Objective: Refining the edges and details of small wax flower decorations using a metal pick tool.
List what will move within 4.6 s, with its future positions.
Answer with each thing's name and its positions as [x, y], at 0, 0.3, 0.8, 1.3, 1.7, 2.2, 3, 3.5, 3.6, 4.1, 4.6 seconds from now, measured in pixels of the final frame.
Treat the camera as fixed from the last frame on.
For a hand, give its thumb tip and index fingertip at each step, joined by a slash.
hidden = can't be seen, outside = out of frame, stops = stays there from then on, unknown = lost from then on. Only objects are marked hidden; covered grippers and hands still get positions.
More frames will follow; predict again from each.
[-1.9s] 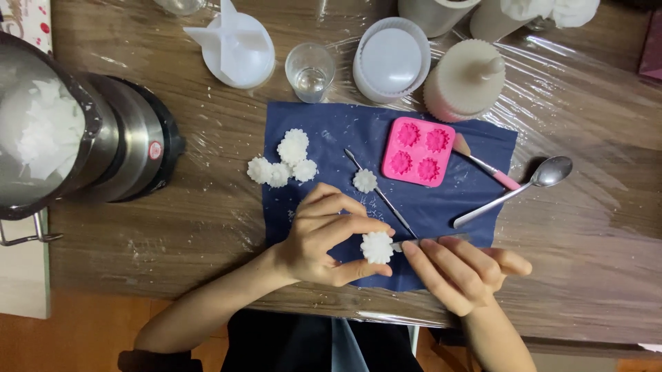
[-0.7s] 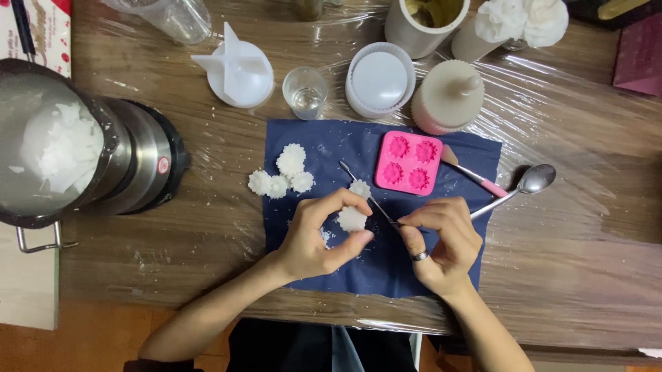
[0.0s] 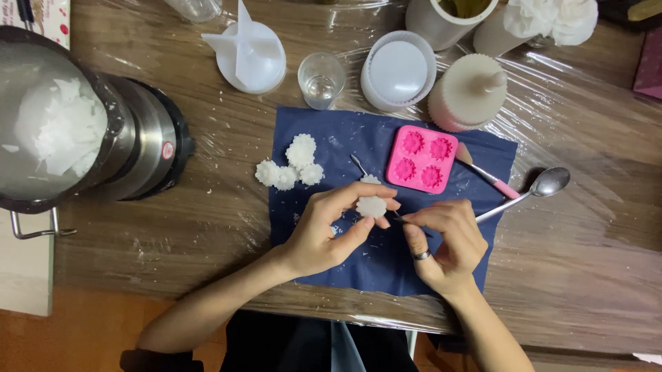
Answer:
white wax flower: [371, 207] [373, 207] [374, 209] [373, 197] [371, 218] [379, 212] [382, 218] stops
left hand: [373, 216]/[393, 196] [385, 218]/[393, 177] [365, 201]/[394, 179] [375, 209]/[390, 167] [370, 205]/[395, 190] [389, 231]/[395, 185] [389, 233]/[392, 197] [389, 233]/[395, 197] [388, 231]/[395, 198] [388, 234]/[393, 200] [392, 232]/[400, 198]
right hand: [407, 223]/[406, 221] [409, 220]/[406, 216] [411, 220]/[407, 217] [409, 219]/[405, 218] [411, 219]/[409, 216] [415, 218]/[414, 208] [415, 228]/[418, 225] [405, 235]/[410, 229] [404, 233]/[408, 229] [400, 231]/[402, 227] [401, 230]/[402, 226]

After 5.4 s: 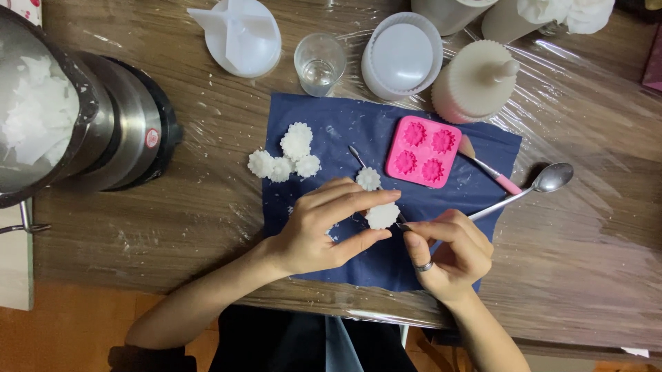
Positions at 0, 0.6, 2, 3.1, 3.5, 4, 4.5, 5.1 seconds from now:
white wax flower: [383, 215] [384, 219] [383, 200] [383, 211] [384, 203] [383, 199] [378, 194] [376, 188]
flat pointed metal pick tool: [407, 226] [401, 227] [394, 217] [422, 228] [418, 227] [425, 211] [422, 218] [413, 222]
left hand: [390, 230]/[397, 195] [392, 229]/[402, 200] [403, 228]/[402, 203] [392, 212]/[398, 205] [391, 212]/[400, 196] [390, 211]/[394, 177] [385, 212]/[390, 179] [376, 199]/[381, 172]
right hand: [404, 231]/[408, 225] [400, 229]/[401, 225] [398, 220]/[399, 218] [427, 232]/[426, 231] [424, 233]/[423, 234] [421, 200]/[419, 201] [426, 196]/[427, 218] [413, 203]/[415, 219]

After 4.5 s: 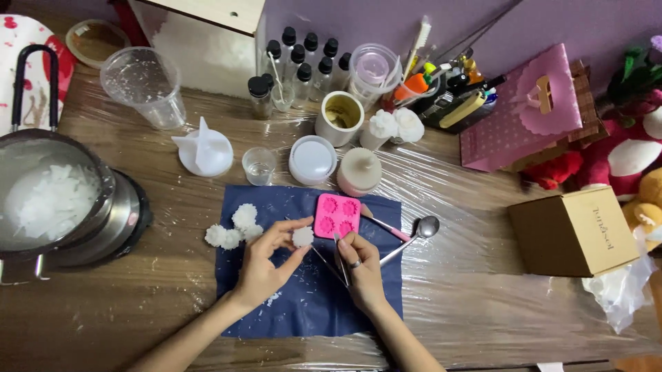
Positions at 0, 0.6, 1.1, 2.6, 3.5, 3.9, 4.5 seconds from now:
white wax flower: [302, 237] [301, 235] [303, 241] [303, 252] stops
flat pointed metal pick tool: [340, 258] [335, 263] [339, 264] [325, 261] [325, 263] stops
left hand: [309, 249]/[308, 224] [302, 243]/[304, 225] [312, 253]/[315, 228] [314, 265]/[307, 234] stops
right hand: [340, 241]/[344, 259] [332, 248]/[337, 262] [337, 250]/[336, 254] [324, 262]/[326, 262] [324, 264]/[325, 263] stops

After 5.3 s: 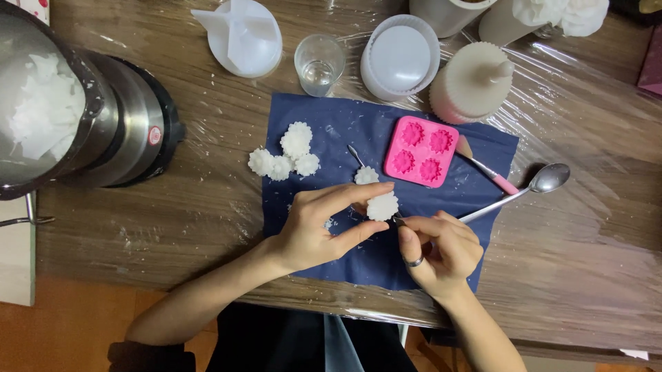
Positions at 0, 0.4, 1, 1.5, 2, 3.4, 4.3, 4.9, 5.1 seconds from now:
left hand: [385, 221]/[390, 185] [387, 223]/[394, 190] [386, 223]/[394, 190] [387, 222]/[394, 191] [387, 223]/[391, 190] [385, 219]/[395, 181] [388, 223]/[382, 193] [389, 227]/[389, 197] [389, 229]/[385, 197]

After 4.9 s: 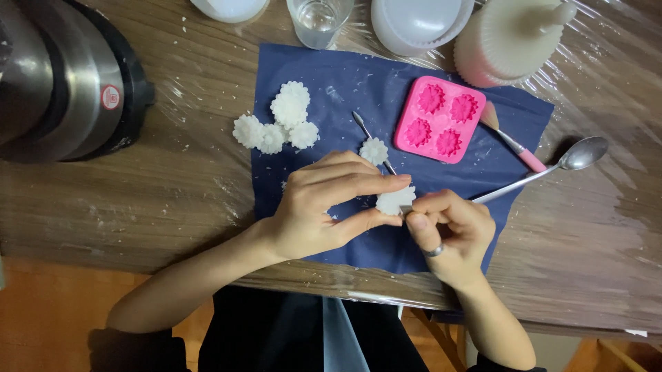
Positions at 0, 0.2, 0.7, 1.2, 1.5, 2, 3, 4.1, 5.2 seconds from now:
flat pointed metal pick tool: [407, 210] [414, 210] [412, 213] [410, 211] [409, 212] [421, 217] [413, 211] [415, 217] [409, 215]
left hand: [401, 215]/[403, 181] [401, 217]/[399, 181] [398, 219]/[396, 186] [400, 219]/[397, 185] [399, 217]/[399, 187] [400, 229]/[406, 184] [400, 221]/[406, 181] [398, 228]/[407, 184] [396, 230]/[407, 190]
right hand: [415, 214]/[414, 220] [422, 220]/[421, 217] [420, 220]/[422, 219] [415, 218]/[417, 216] [413, 220]/[416, 216] [431, 219]/[423, 221] [418, 216]/[419, 216] [424, 225]/[425, 224] [416, 222]/[414, 218]

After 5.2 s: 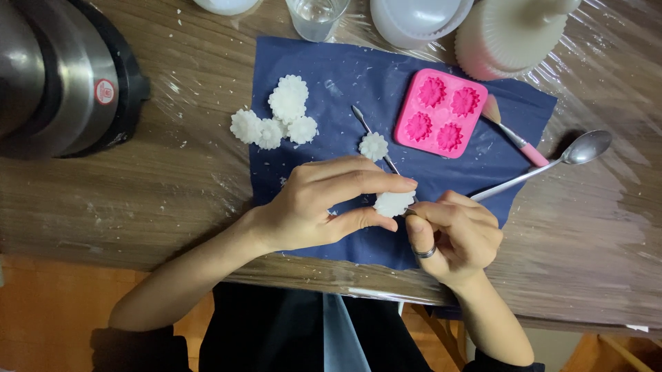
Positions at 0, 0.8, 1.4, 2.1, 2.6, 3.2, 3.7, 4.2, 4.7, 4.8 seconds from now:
white wax flower: [393, 202] [394, 197] [380, 193] [380, 183] [390, 185] [392, 197] stops
left hand: [397, 227]/[409, 186] [395, 219]/[408, 179] [398, 200]/[396, 204] [387, 181]/[405, 172] [398, 204]/[410, 164] [401, 223]/[414, 173] [400, 224]/[410, 183] [398, 222]/[407, 187] stops
right hand: [417, 218]/[415, 214] [423, 221]/[427, 220] [415, 219]/[413, 211] [417, 217]/[415, 209] [415, 206]/[419, 207] [421, 216]/[422, 211] [421, 219]/[423, 213] [420, 214]/[422, 211] [414, 215]/[413, 213] [412, 214]/[412, 213]

